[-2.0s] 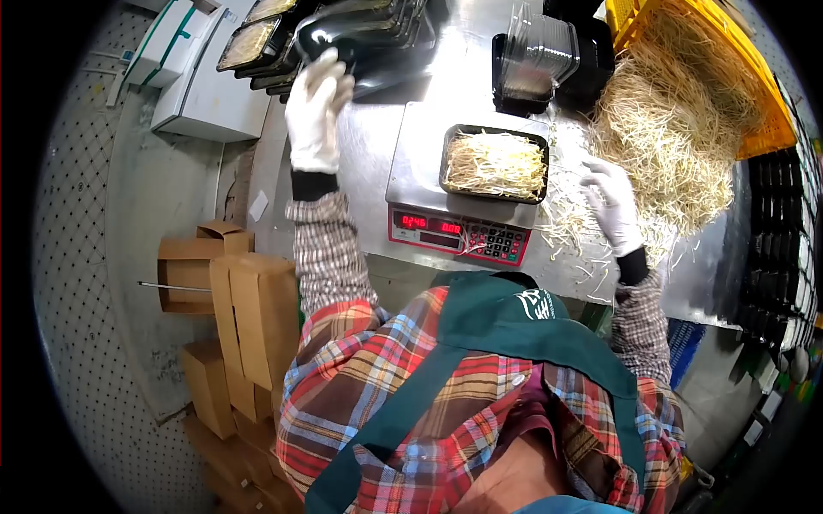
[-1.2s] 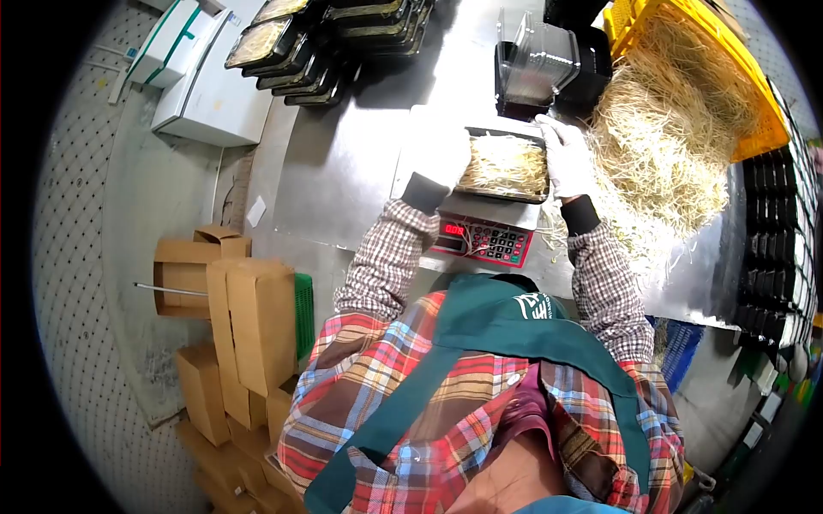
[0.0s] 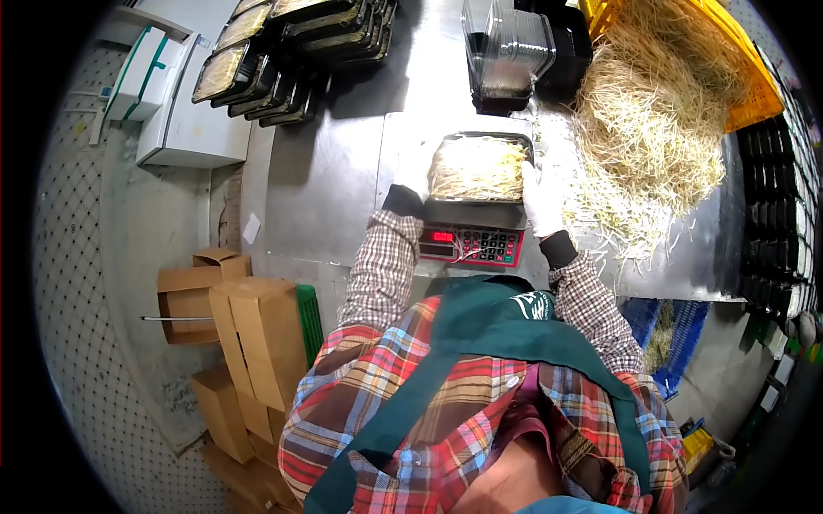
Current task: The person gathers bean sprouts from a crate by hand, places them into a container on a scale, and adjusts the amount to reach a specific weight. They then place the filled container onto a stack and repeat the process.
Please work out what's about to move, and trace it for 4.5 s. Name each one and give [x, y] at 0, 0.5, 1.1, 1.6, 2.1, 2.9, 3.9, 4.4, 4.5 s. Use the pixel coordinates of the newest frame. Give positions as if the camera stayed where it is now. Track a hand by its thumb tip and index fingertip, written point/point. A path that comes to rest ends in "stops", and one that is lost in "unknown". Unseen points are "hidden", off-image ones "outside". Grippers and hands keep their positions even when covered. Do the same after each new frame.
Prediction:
black plastic tray of bean sprouts: [480, 170] [439, 166] [342, 94] stops
clear plastic lid: [480, 167] [443, 163] [344, 92] stops
bunch of bean sprouts: hidden hidden hidden hidden hidden hidden [650, 70] [670, 79] [686, 86]
left hand: [435, 133]/[436, 127] [392, 181]/[389, 177] [370, 95]/[347, 75] [296, 120]/[295, 131] [315, 105]/[309, 125] [481, 130]/[464, 99] [631, 79]/[643, 42] [656, 73]/[652, 56] [672, 85]/[670, 64]
right hand: [525, 166]/[533, 163] [487, 164]/[495, 152] [549, 218]/[560, 196] [530, 216]/[539, 195] [523, 208]/[530, 183] [582, 212]/[591, 183] [663, 99]/[660, 49] [690, 88]/[681, 59] [703, 102]/[701, 67]

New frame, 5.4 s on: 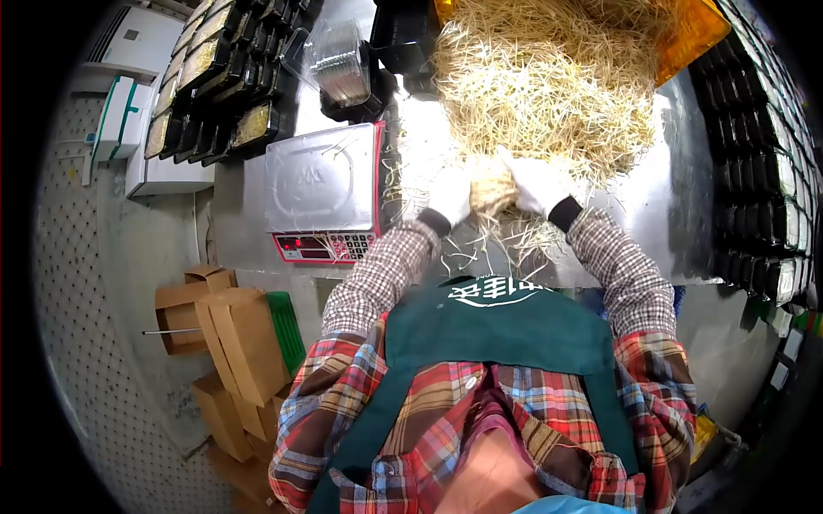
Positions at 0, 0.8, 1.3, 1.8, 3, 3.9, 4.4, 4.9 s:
bunch of bean sprouts: [491, 186] [488, 183] [513, 193] [486, 195] [512, 181] [502, 189] [466, 185] [455, 174]
left hand: [475, 191]/[472, 169] [477, 183]/[476, 169] [458, 237]/[476, 199] [470, 223]/[466, 173] [451, 195]/[458, 171] [454, 174]/[456, 161] [431, 199]/[442, 165] [400, 46]/[400, 28]
right hand: [519, 193]/[504, 150] [523, 186]/[506, 157] [582, 175]/[573, 153] [517, 214]/[509, 156] [567, 165]/[563, 136] [566, 182]/[561, 174] [489, 200]/[494, 138] [462, 204]/[474, 141]

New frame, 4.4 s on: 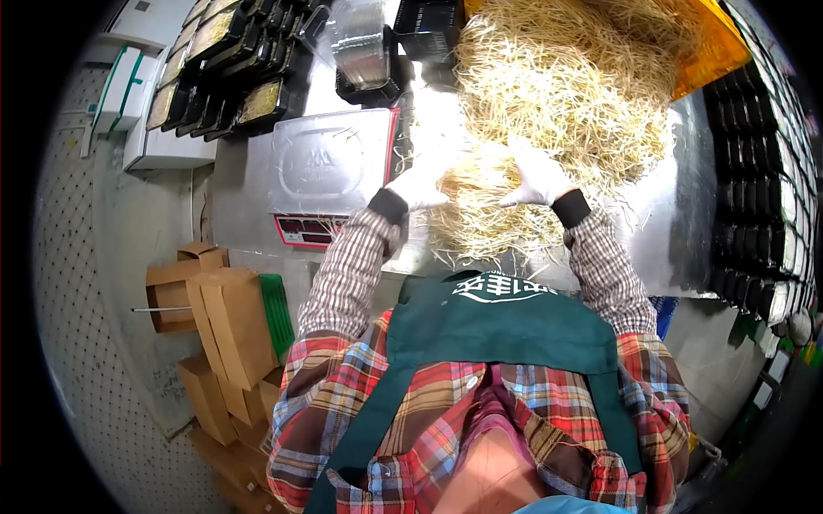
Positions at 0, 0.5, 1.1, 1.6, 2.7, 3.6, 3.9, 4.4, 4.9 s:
bunch of bean sprouts: [480, 180] [471, 169] [472, 170] [485, 183] [326, 164] [316, 172] [332, 166] [329, 166] [317, 167]
black plastic tray: hidden hidden hidden outside [320, 169] stops
left hand: [443, 192]/[457, 158] [429, 34]/[431, 15] outside outside [311, 186]/[287, 153] [290, 165]/[290, 150] [322, 163]/[324, 148] [297, 156]/[301, 142] [314, 167]/[318, 150]
right hand: [502, 197]/[512, 136] [474, 199]/[492, 137] [489, 190]/[490, 140] [509, 194]/[509, 146] [318, 185]/[296, 154] [343, 179]/[301, 125] [351, 148]/[354, 141] [311, 138]/[303, 125] [303, 175]/[301, 155]

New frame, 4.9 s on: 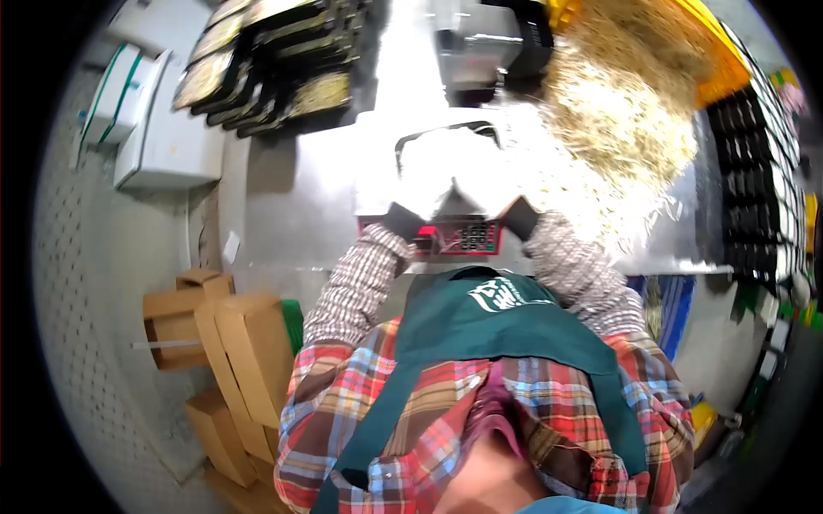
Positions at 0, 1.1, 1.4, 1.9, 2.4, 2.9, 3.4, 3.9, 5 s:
left hand: [454, 158]/[455, 140] [578, 231]/[579, 209] [557, 227]/[568, 199] [430, 175]/[410, 163] [459, 180]/[441, 139] [399, 181]/[393, 140] [455, 163]/[445, 131] [443, 162]/[442, 136] [455, 174]/[441, 135]
right hand: [448, 165]/[440, 144] [592, 231]/[590, 221] [637, 212]/[635, 207] [522, 150]/[506, 134] [457, 162]/[439, 140] [484, 189]/[464, 113] [480, 171]/[484, 143] [575, 166]/[566, 148] [480, 160]/[475, 140]

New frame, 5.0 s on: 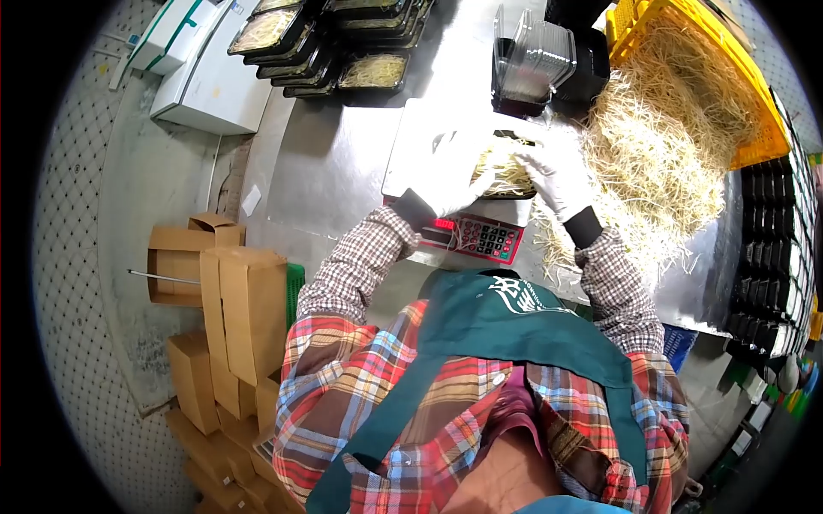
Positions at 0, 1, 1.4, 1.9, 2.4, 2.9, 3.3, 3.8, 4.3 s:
clear plastic lid: hidden hidden hidden hidden hidden outside [517, 119] [489, 159] [489, 164]
left hand: [491, 176]/[485, 136] [440, 139]/[441, 123] [441, 153]/[433, 134] [483, 161]/[478, 131] [482, 150]/[485, 135] [477, 5]/[471, 5] [469, 150]/[463, 130] [435, 128]/[429, 120] [445, 139]/[447, 131]
right hand: [517, 168]/[516, 149] [637, 180]/[640, 178] [618, 170]/[619, 164] [499, 160]/[492, 125] [494, 148]/[491, 132] [597, 180]/[600, 159] [584, 123]/[611, 86] [520, 128]/[521, 120] [523, 141]/[523, 132]

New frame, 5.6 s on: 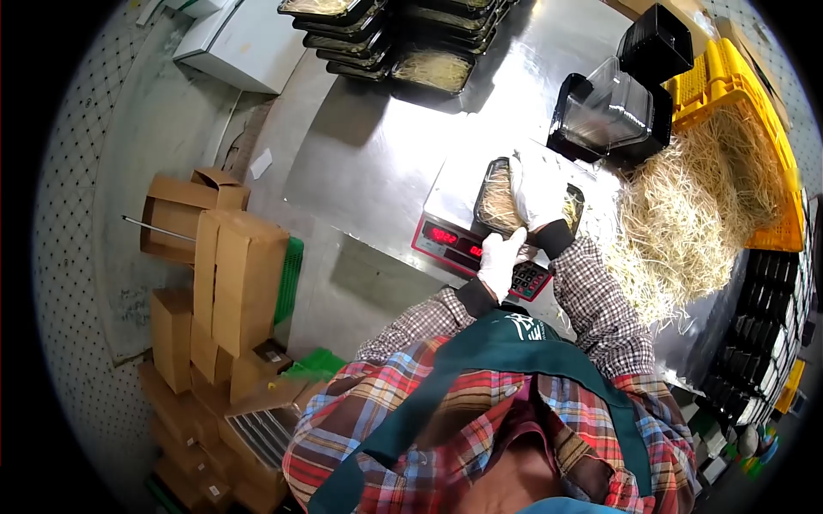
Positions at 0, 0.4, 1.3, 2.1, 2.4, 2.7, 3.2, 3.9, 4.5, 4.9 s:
bunch of bean sprouts: [521, 203] [446, 59] stops
black plastic tray: [527, 206] [445, 61] stops
clear plastic lid: [527, 202] [447, 57] stops
bunch of bean sprouts: hidden hidden hidden [679, 211] [690, 211] [693, 258] [624, 297] [628, 295] [615, 293] [614, 274]
left hand: [521, 230]/[520, 237] [445, 90]/[441, 84] [594, 287]/[612, 265] [664, 207]/[679, 184] [685, 197]/[689, 194] [680, 250]/[693, 231] [621, 292]/[634, 265] [618, 277]/[617, 267] [616, 295]/[631, 263] [607, 247]/[614, 235]
right hand: [515, 162]/[520, 149] [628, 222]/[640, 207] [620, 295]/[624, 273] [691, 232]/[708, 204] [706, 228]/[703, 211] [705, 284]/[711, 253] [632, 317]/[657, 282] [661, 305]/[659, 290] [611, 319]/[640, 278] [635, 287]/[654, 254]

